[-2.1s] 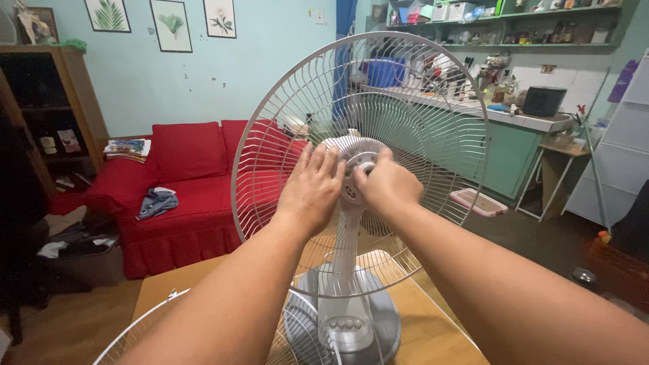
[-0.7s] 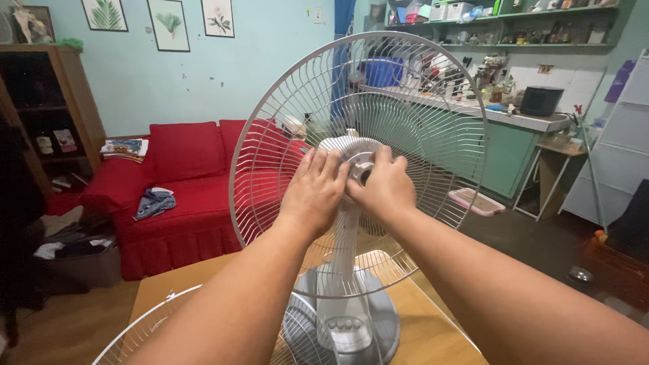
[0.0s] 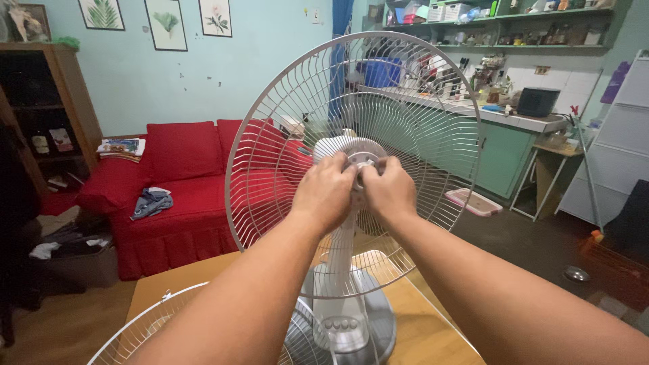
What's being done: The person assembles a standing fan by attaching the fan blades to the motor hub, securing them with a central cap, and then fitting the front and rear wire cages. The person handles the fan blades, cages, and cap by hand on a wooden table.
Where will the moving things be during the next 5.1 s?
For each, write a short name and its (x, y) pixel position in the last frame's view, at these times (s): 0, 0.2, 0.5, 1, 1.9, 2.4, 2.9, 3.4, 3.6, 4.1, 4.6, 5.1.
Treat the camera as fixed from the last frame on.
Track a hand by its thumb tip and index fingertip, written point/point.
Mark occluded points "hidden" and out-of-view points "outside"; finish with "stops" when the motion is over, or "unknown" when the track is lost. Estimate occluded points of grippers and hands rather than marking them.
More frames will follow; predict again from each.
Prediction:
white plastic ring nut: (362, 170) (363, 171) (374, 176) (371, 176) (364, 178) (356, 176) (361, 174) (369, 182) (375, 180) (415, 205) (524, 320) outside
left hand: (348, 188)/(353, 166) (355, 198)/(351, 181) (356, 181)/(359, 155) (351, 196)/(351, 176) (348, 195)/(347, 170) (347, 205)/(343, 186) (359, 188)/(341, 169) (365, 191)/(354, 177) (364, 185)/(352, 171) (392, 198)/(383, 177) (496, 314)/(489, 295) outside/(520, 361)
right hand: (368, 166)/(379, 163) (371, 166)/(372, 167) (388, 159)/(390, 155) (383, 154)/(375, 170) (377, 153)/(371, 162) (367, 150)/(361, 170) (369, 159)/(359, 178) (374, 163)/(361, 178) (375, 163)/(362, 170) (410, 186)/(399, 179) (521, 315)/(503, 301) outside

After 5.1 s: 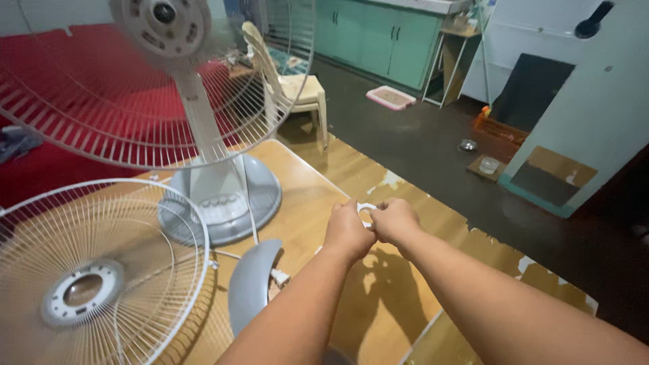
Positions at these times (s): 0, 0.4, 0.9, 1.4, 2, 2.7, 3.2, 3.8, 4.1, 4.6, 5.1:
white plastic ring nut: (366, 215) (372, 231) (377, 245) (382, 258) (367, 276) hidden hidden hidden hidden hidden hidden
rear white wire fan cage: (162, 20) (162, 20) (162, 20) (162, 20) (162, 20) (162, 20) (162, 20) (162, 20) (162, 20) (138, 21) (143, 34)
left hand: (378, 233)/(358, 207) (365, 246)/(361, 230) (374, 256)/(368, 247) (377, 260)/(369, 248) (310, 157)/(297, 121) outside outside outside outside outside outside
right hand: (373, 213)/(374, 217) (367, 232)/(373, 238) (366, 245)/(374, 254) (372, 240)/(377, 241) (307, 143)/(322, 123) outside outside outside outside outside outside

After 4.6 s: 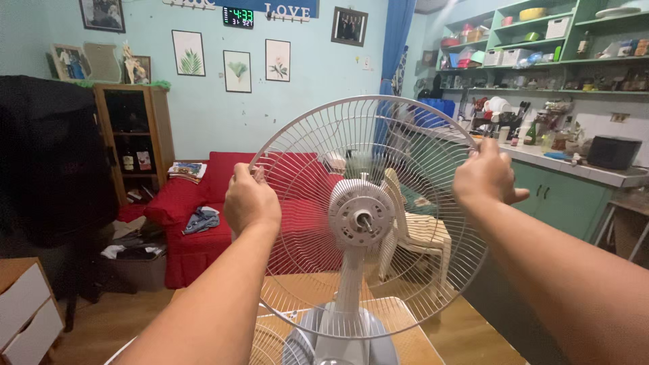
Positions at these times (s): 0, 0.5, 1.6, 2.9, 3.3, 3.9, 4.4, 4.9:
rear white wire fan cage: (362, 218) (364, 230) (334, 272) outside outside outside outside outside
left hand: (258, 171)/(251, 176) (257, 165)/(248, 173) (184, 204)/(172, 206) outside outside outside outside outside
right hand: (474, 154)/(479, 146) (481, 154)/(486, 147) (453, 164)/(450, 147) (304, 353)/(325, 299) outside/(325, 324) outside/(311, 352) outside/(304, 353) outside

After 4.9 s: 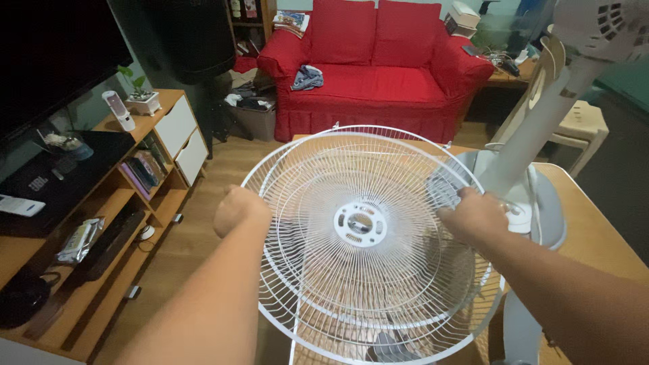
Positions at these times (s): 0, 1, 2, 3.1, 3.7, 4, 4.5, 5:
rear white wire fan cage: (360, 223) (365, 249) (366, 241) stops
left hand: (240, 196)/(234, 198) (336, 225)/(314, 186) (454, 289)/(393, 219) (484, 304)/(417, 233) (496, 303)/(427, 232) (501, 301)/(436, 228) (498, 295)/(433, 225) (492, 292)/(426, 225)
right hand: (440, 214)/(462, 200) (458, 254)/(483, 205) (563, 320)/(598, 239) (588, 328)/(623, 253) (596, 327)/(633, 250) (592, 326)/(632, 251) (593, 326)/(629, 248) (586, 318)/(630, 245)

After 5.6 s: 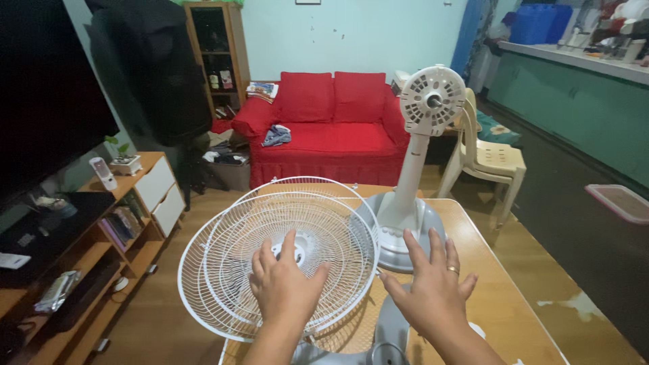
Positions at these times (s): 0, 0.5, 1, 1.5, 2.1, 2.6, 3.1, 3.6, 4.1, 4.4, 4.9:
left hand: (328, 269)/(290, 232) (322, 267)/(283, 233) (308, 266)/(276, 233) (257, 259)/(229, 226) (252, 253)/(237, 224) (251, 245)/(238, 220) (231, 254)/(216, 226) (205, 256)/(196, 249) (202, 252)/(192, 246) (195, 240)/(186, 236) (194, 228)/(187, 220)
right hand: (383, 278)/(409, 235) (376, 278)/(398, 231) (363, 275)/(383, 230) (352, 267)/(369, 222) (330, 252)/(340, 212) (327, 244)/(338, 208) (341, 252)/(357, 217) (351, 259)/(371, 228) (346, 255)/(373, 235) (350, 244)/(379, 235) (362, 237)/(394, 233)

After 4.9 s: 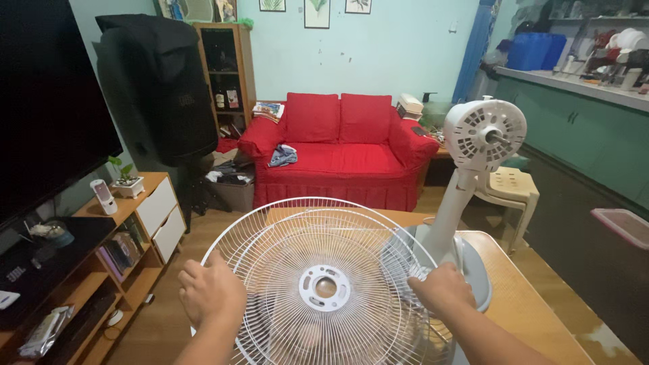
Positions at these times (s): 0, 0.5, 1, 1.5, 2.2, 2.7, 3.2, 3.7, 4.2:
rear white wire fan cage: (324, 288) (317, 311) stops
gray three-blade fan propeller: (460, 357) (460, 357) (460, 357) (460, 357) outside outside outside outside outside
left hand: (223, 273)/(213, 263) (221, 301)/(217, 286) (241, 315)/(223, 300) (392, 337)/(376, 306) outside outside outside/(548, 364) outside outside
right hand: (411, 281)/(445, 276) (398, 309)/(427, 295) (405, 322)/(422, 295) outside outside outside outside/(622, 355) outside/(610, 338) outside/(598, 338)

